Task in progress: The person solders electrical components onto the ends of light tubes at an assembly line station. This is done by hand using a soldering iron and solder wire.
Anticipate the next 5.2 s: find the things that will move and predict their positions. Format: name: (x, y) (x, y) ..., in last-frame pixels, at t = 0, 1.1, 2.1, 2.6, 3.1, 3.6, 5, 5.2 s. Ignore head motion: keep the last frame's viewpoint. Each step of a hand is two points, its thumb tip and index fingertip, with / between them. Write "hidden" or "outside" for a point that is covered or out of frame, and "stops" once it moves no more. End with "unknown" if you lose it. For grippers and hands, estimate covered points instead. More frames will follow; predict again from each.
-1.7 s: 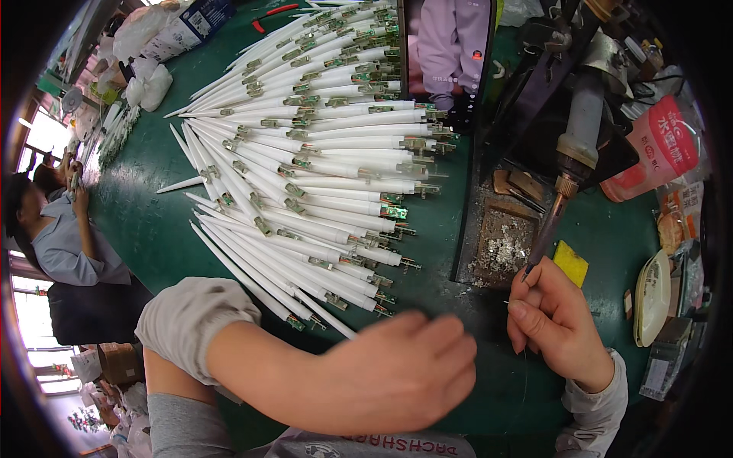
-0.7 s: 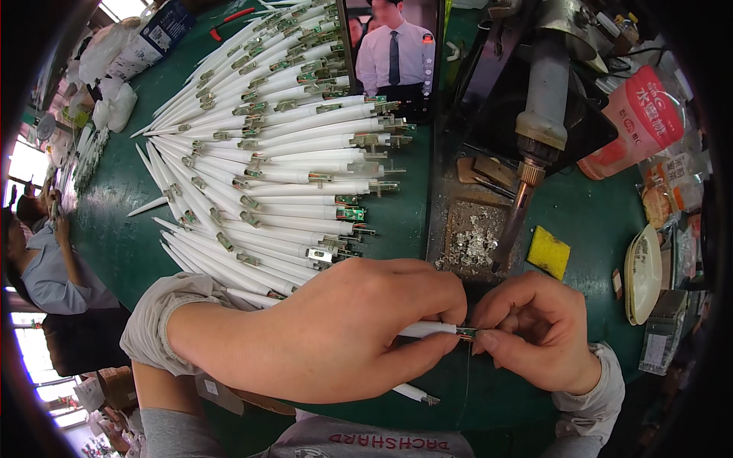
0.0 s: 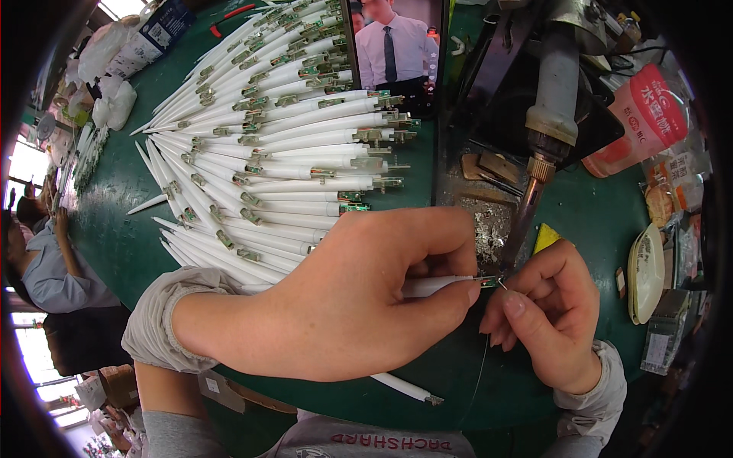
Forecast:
thin solder wire: (484, 355) (480, 353) (494, 353) (495, 352) (497, 350) (493, 358) (471, 367) (471, 367)
white light tube with circuit board: (426, 286) (482, 270) (427, 282) (420, 280) (318, 335) (424, 374) stops
left hand: (458, 301)/(456, 290) (465, 284)/(459, 275) (461, 289)/(460, 276) (458, 293)/(455, 278) (423, 410)/(436, 396) (345, 283)/(358, 254) (445, 343)/(454, 323) (448, 340)/(456, 322)
right hand: (509, 301)/(520, 287) (511, 289)/(520, 276) (518, 277)/(522, 273) unknown

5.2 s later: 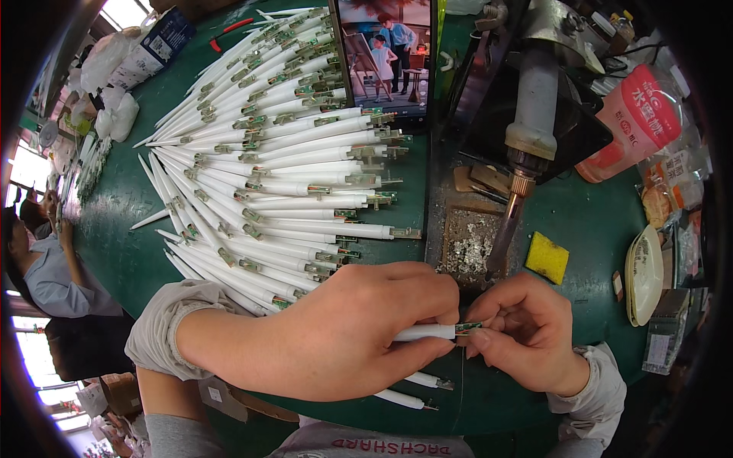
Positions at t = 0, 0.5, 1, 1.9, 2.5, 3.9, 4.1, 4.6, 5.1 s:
thin solder wire: (464, 372) (464, 375) (478, 361) (474, 355) (474, 354) (484, 354) (484, 359) (460, 378) (479, 359)
white light tube with circuit board: (417, 332) (410, 329) (418, 297) (417, 297) (417, 296) (299, 341) (369, 375) stops
white light tube with circuit board: hidden hidden hidden hidden (315, 214) (315, 214) (326, 227) (361, 267) (405, 316)
left hand: (440, 346)/(448, 328) (441, 342)/(442, 330) (448, 305)/(446, 291) (448, 307)/(446, 293) (448, 305)/(444, 295) (424, 396)/(431, 381) (395, 290)/(405, 262) (399, 334)/(422, 317) (433, 332)/(444, 307)
right hand: (470, 336)/(474, 314) (474, 335)/(476, 312) (497, 309)/(509, 297) (486, 308)/(497, 274) (497, 300)/(504, 283) (500, 285)/(506, 279) (498, 287)/(503, 282) (475, 323)/(477, 302) (478, 321)/(488, 298)

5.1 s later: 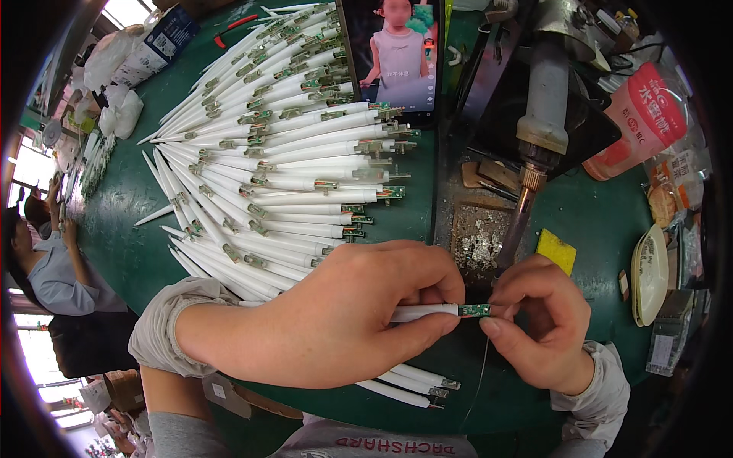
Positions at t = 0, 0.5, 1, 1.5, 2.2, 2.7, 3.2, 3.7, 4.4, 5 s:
thin solder wire: (486, 357) (481, 375) (481, 372) (476, 358) (479, 358) (481, 356) (477, 353) (502, 363) (490, 362) (484, 364)
white light tube with circuit board: (412, 313) (419, 316) (449, 325) (414, 311) (425, 287) (424, 289) (426, 286) (424, 288) (318, 334) (435, 352)
left hand: (440, 330)/(451, 304) (434, 330)/(446, 309) (438, 333)/(455, 316) (442, 325)/(442, 311) (459, 296)/(455, 285) (458, 301)/(462, 285) (462, 295)/(459, 283) (455, 300)/(451, 284) (427, 393)/(437, 383) (297, 254)/(307, 238)
right hand: (486, 319)/(495, 295) (472, 328)/(481, 313) (470, 333)/(478, 317) (480, 322)/(488, 297) (506, 295)/(512, 294) (508, 291)/(518, 287) (509, 289)/(516, 283) (522, 271)/(521, 270) (496, 285)/(501, 282) (482, 293)/(486, 291)

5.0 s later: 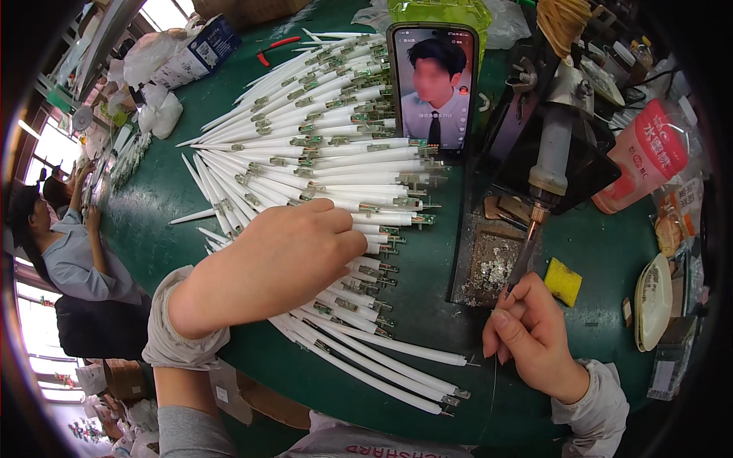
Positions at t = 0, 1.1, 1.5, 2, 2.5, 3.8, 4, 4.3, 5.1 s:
thin solder wire: (495, 376) (491, 378) (491, 382) (490, 385) (524, 372) (501, 362) (504, 372) (498, 381) (497, 376)
white light tube with circuit board: hidden (442, 329) (442, 331) (444, 324) (447, 297) (451, 296) (455, 308) (453, 325) (450, 327)
left hand: (336, 266)/(347, 253) (464, 343)/(464, 328) (464, 346)/(464, 330) (468, 334)/(464, 327) (472, 310)/(464, 302) (476, 310)/(471, 302) (479, 323)/(474, 315) (475, 339)/(469, 331) (473, 336)/(472, 327)
right hand: (497, 311)/(500, 310) (492, 339)/(502, 328) (498, 349)/(497, 331) (495, 351)/(494, 334) (515, 326)/(519, 319) (510, 319)/(528, 307) (501, 333)/(513, 318) (503, 354)/(498, 336) (492, 336)/(501, 323)

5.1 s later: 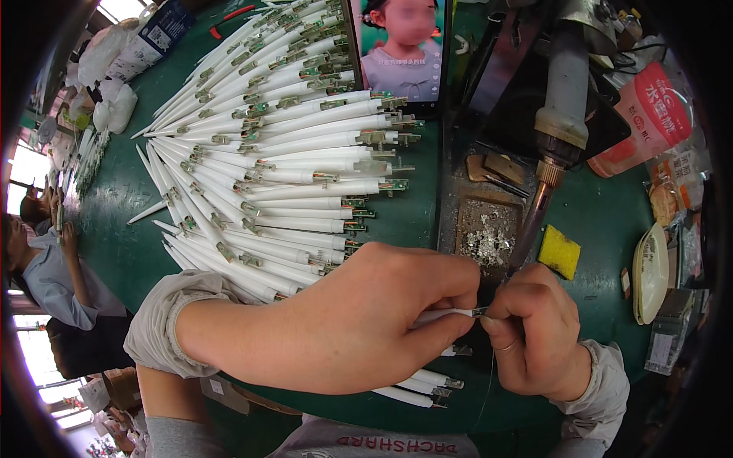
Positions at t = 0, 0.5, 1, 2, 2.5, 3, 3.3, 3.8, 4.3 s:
thin solder wire: (491, 369) (495, 367) (504, 349) (503, 351) (498, 355) (465, 376) (469, 373) stops
white light tube with circuit board: (433, 315) (426, 299) (433, 288) (393, 332) (374, 351) hidden hidden hidden hidden
left hand: (461, 326)/(459, 314) (458, 312)/(451, 302) (470, 303)/(465, 291) (446, 369)/(449, 363) (362, 231)/(374, 205) (412, 342)/(440, 314) (445, 342)/(460, 320) (453, 344)/(463, 327) (453, 341)/(463, 323)
right hand: (482, 321)/(494, 308) (500, 333)/(515, 318) (511, 297)/(534, 289) (509, 287)/(522, 281) (501, 292)/(514, 286) (481, 339)/(490, 307) (483, 339)/(492, 319) (481, 336)/(492, 318) (483, 336)/(491, 312)

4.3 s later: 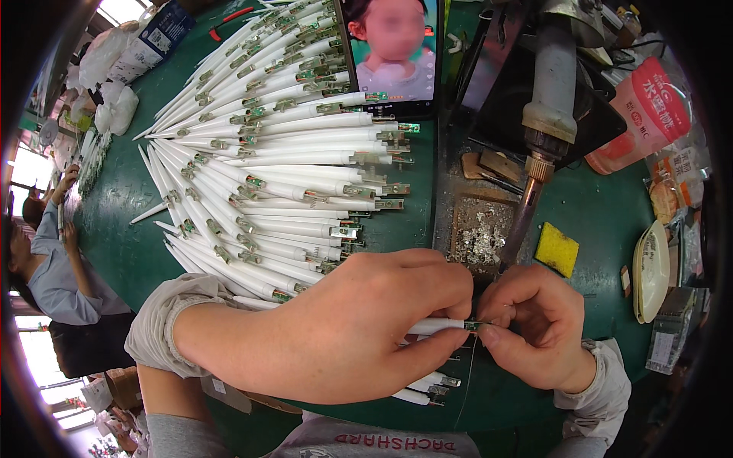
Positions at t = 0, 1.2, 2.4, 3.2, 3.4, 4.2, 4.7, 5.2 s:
thin solder wire: (471, 369) (485, 351) (485, 346) (505, 351) (503, 351) (497, 356) (465, 371) (467, 367)
white light tube with circuit board: (428, 326) (430, 288) (432, 283) (451, 289) (270, 309) (370, 352) stops
white light tube with circuit board: hidden hidden hidden hidden hidden (340, 168) (459, 325) (423, 314)
left hand: (449, 337)/(459, 320) (456, 299)/(460, 282) (464, 290)/(463, 278) (457, 298)/(458, 281) (440, 327)/(454, 311) (306, 206)/(307, 196) (422, 328)/(444, 306) (440, 325)/(446, 314)
right hand: (480, 334)/(488, 310) (507, 300)/(524, 284) (515, 298)/(533, 277) (533, 280)/(538, 269) (529, 276)/(533, 266) (505, 293)/(519, 280) (479, 334)/(489, 312) (480, 325)/(489, 307)

